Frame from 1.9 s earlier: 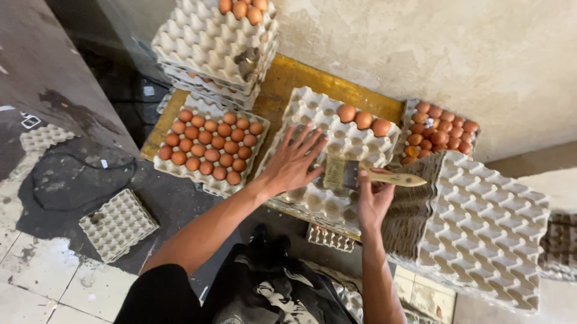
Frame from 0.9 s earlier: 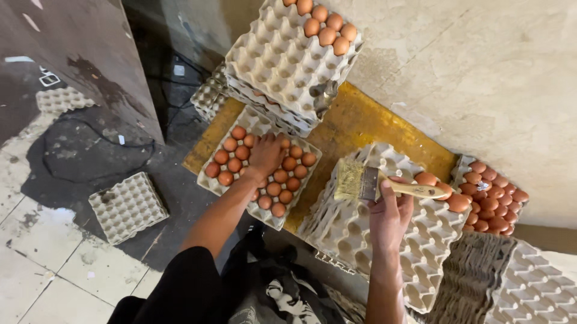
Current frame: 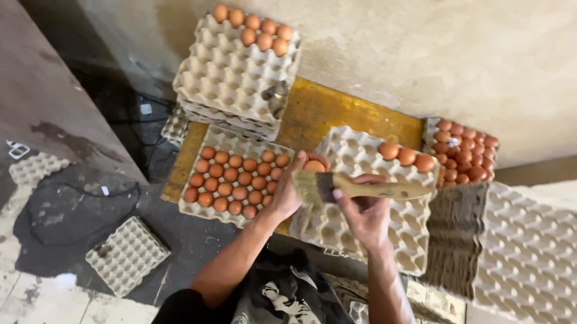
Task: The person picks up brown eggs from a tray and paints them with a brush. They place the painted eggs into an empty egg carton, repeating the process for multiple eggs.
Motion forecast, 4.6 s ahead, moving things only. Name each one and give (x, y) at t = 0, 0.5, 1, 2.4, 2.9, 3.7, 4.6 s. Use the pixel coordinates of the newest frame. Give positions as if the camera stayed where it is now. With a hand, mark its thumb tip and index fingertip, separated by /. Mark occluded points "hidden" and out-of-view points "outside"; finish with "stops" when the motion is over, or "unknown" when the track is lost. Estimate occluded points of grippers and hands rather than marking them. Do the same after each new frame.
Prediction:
wooden-handled paintbrush: (350, 188) (450, 215) (499, 238) (493, 211) (453, 227) (459, 214) (478, 224)
brown egg: (314, 169) (376, 207) (412, 212) (398, 200) (411, 205) (402, 206) (400, 203)
left hand: (303, 151)/(329, 162) (370, 182)/(391, 204) (410, 197)/(421, 198) (396, 179)/(409, 182) (410, 192)/(430, 204) (402, 188)/(416, 190) (395, 187)/(409, 188)
right hand: (330, 192)/(353, 179) (433, 214)/(454, 210) (476, 236)/(499, 231) (473, 208)/(498, 204) (432, 228)/(458, 219) (443, 218)/(463, 206) (458, 219)/(480, 212)

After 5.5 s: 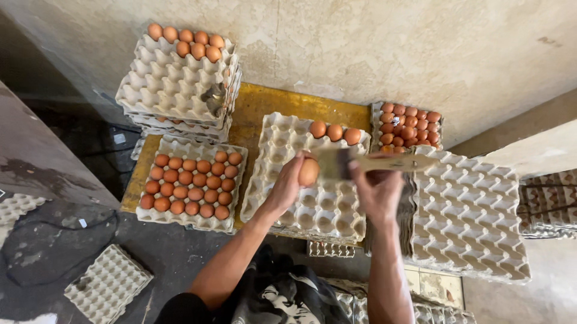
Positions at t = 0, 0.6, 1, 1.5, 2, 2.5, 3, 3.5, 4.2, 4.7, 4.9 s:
wooden-handled paintbrush: (365, 164) (384, 191) (365, 192) (366, 195) (349, 197) (284, 155) (274, 147) (278, 156) (338, 176) (353, 181) (358, 190)
brown egg: (307, 172) (297, 122) stops
brown egg: (221, 157) (221, 157) (221, 157) (221, 157) (221, 157) (219, 156) (220, 158) (231, 147) (278, 158) (294, 175) (300, 181)
left hand: (298, 152)/(316, 161) (302, 130)/(304, 118) (297, 136)/(299, 129) (301, 138)/(310, 113) (199, 188)/(204, 186) (227, 164)/(218, 154) (224, 160)/(220, 155) (218, 130)/(244, 139) (268, 145)/(286, 148) (292, 161)/(304, 164) (297, 166)/(309, 169)
right hand: (354, 163)/(371, 157) (383, 189)/(390, 189) (364, 190)/(370, 188) (363, 191)/(370, 188) (347, 197)/(351, 190) (285, 155)/(291, 147) (273, 146)/(281, 140) (265, 157)/(285, 148) (319, 177)/(343, 171) (335, 183)/(356, 173) (342, 192)/(362, 182)

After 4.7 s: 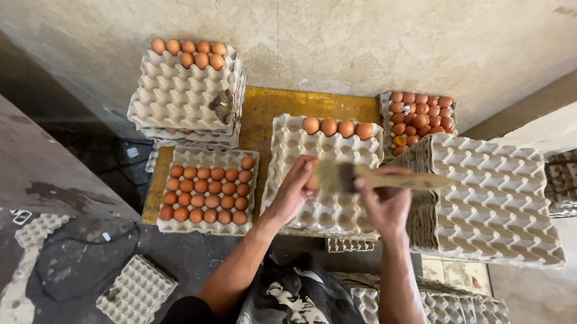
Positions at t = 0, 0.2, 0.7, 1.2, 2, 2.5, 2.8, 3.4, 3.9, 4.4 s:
wooden-handled paintbrush: (372, 178) (379, 187) (381, 180) (377, 166) (352, 166) (380, 153) (378, 152) (364, 163) (389, 154) (360, 170)
brown egg: (312, 177) (319, 183) (316, 183) (307, 171) (308, 159) (306, 167) (304, 170) (309, 169) (310, 170) (310, 163)
left hand: (309, 163)/(320, 165) (314, 168)/(326, 170) (302, 172)/(322, 171) (296, 160)/(318, 173) (291, 147)/(323, 153) (291, 149)/(316, 157) (292, 152)/(316, 165) (297, 154)/(316, 160) (299, 154)/(320, 157) (295, 150)/(321, 154)
right hand: (355, 182)/(375, 170) (362, 190)/(382, 178) (363, 184)/(378, 170) (358, 168)/(377, 157) (331, 172)/(348, 157) (365, 156)/(386, 147) (359, 153)/(371, 146) (347, 165)/(362, 153) (372, 154)/(392, 143) (341, 174)/(362, 160)

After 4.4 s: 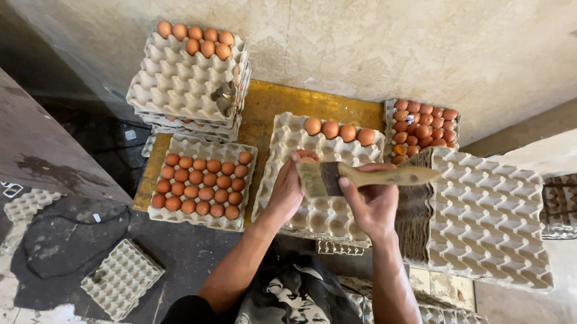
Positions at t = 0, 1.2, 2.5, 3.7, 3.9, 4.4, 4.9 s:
wooden-handled paintbrush: (357, 177) (385, 187) (362, 199) (294, 163) (294, 164) (313, 167) (359, 198)
brown egg: (307, 166) (289, 122) (295, 124) stops
brown egg: (244, 157) (244, 157) (244, 157) (241, 155) (232, 152) (252, 160) (316, 172)
left hand: (293, 151)/(319, 158) (296, 129)/(295, 108) (241, 160)/(244, 152) (250, 162)/(245, 152) (239, 152)/(240, 146) (241, 146)/(267, 152) (304, 158)/(327, 171)
right hand: (338, 180)/(360, 167) (380, 184)/(389, 183) (360, 199)/(368, 195) (290, 162)/(299, 156) (290, 162)/(298, 157) (302, 167)/(320, 159) (342, 201)/(368, 190)

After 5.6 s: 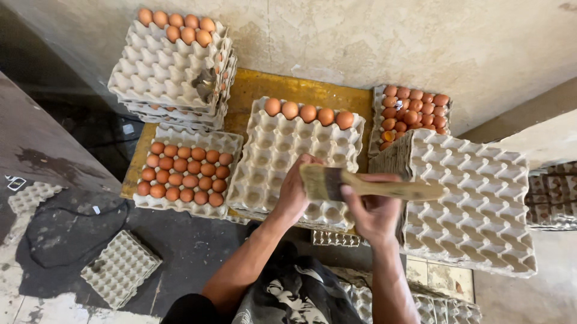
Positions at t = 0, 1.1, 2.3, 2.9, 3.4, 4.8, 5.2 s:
wooden-handled paintbrush: (360, 185) (349, 170) (343, 177) (372, 165) (351, 183) (445, 252) (444, 242)
brown egg: (314, 170) (308, 150) (304, 151) (298, 164) (300, 162) (344, 132) (345, 137)
left hand: (305, 157)/(322, 166) (299, 141)/(318, 150) (287, 138)/(313, 153) (287, 140)/(306, 151) (285, 140)/(310, 155) (344, 144)/(354, 128) (343, 149)/(353, 134)
right hand: (340, 190)/(362, 177) (328, 174)/(351, 161) (318, 181)/(344, 167) (352, 164)/(374, 156) (342, 173)/(364, 164) (442, 251)/(451, 250) (442, 242)/(448, 242)

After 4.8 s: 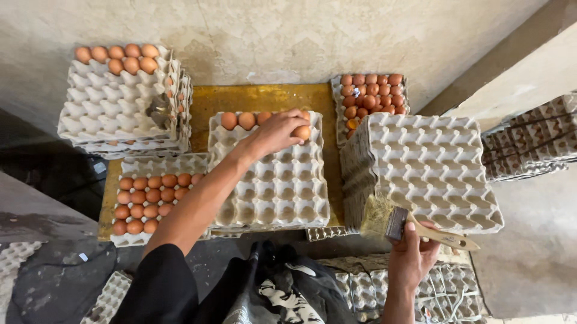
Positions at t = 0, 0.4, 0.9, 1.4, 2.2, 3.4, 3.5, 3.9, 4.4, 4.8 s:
wooden-handled paintbrush: (415, 227) (412, 218) (405, 217) (333, 188) (141, 163) (255, 168) (253, 183) (310, 175) (346, 156) (347, 159)
brown egg: (125, 184) (125, 184) (125, 184) (125, 184) (122, 187) (189, 179) (215, 174) (261, 170) (277, 175) (281, 171)
left hand: (303, 144)/(309, 126) (304, 148)/(310, 132) (306, 148)/(307, 137) (195, 203)/(199, 200) (132, 189)/(122, 182) (180, 166)/(201, 178) (208, 167)/(227, 167) (254, 165)/(272, 160) (265, 157)/(290, 158) (269, 159)/(286, 158)
right hand: (412, 227)/(419, 224) (410, 218)/(416, 217) (402, 216)/(407, 213) (329, 188)/(334, 181) (136, 164)/(141, 157) (239, 173)/(260, 155) (233, 193)/(252, 171) (287, 185)/(307, 168) (330, 161)/(346, 149) (326, 163)/(343, 150)

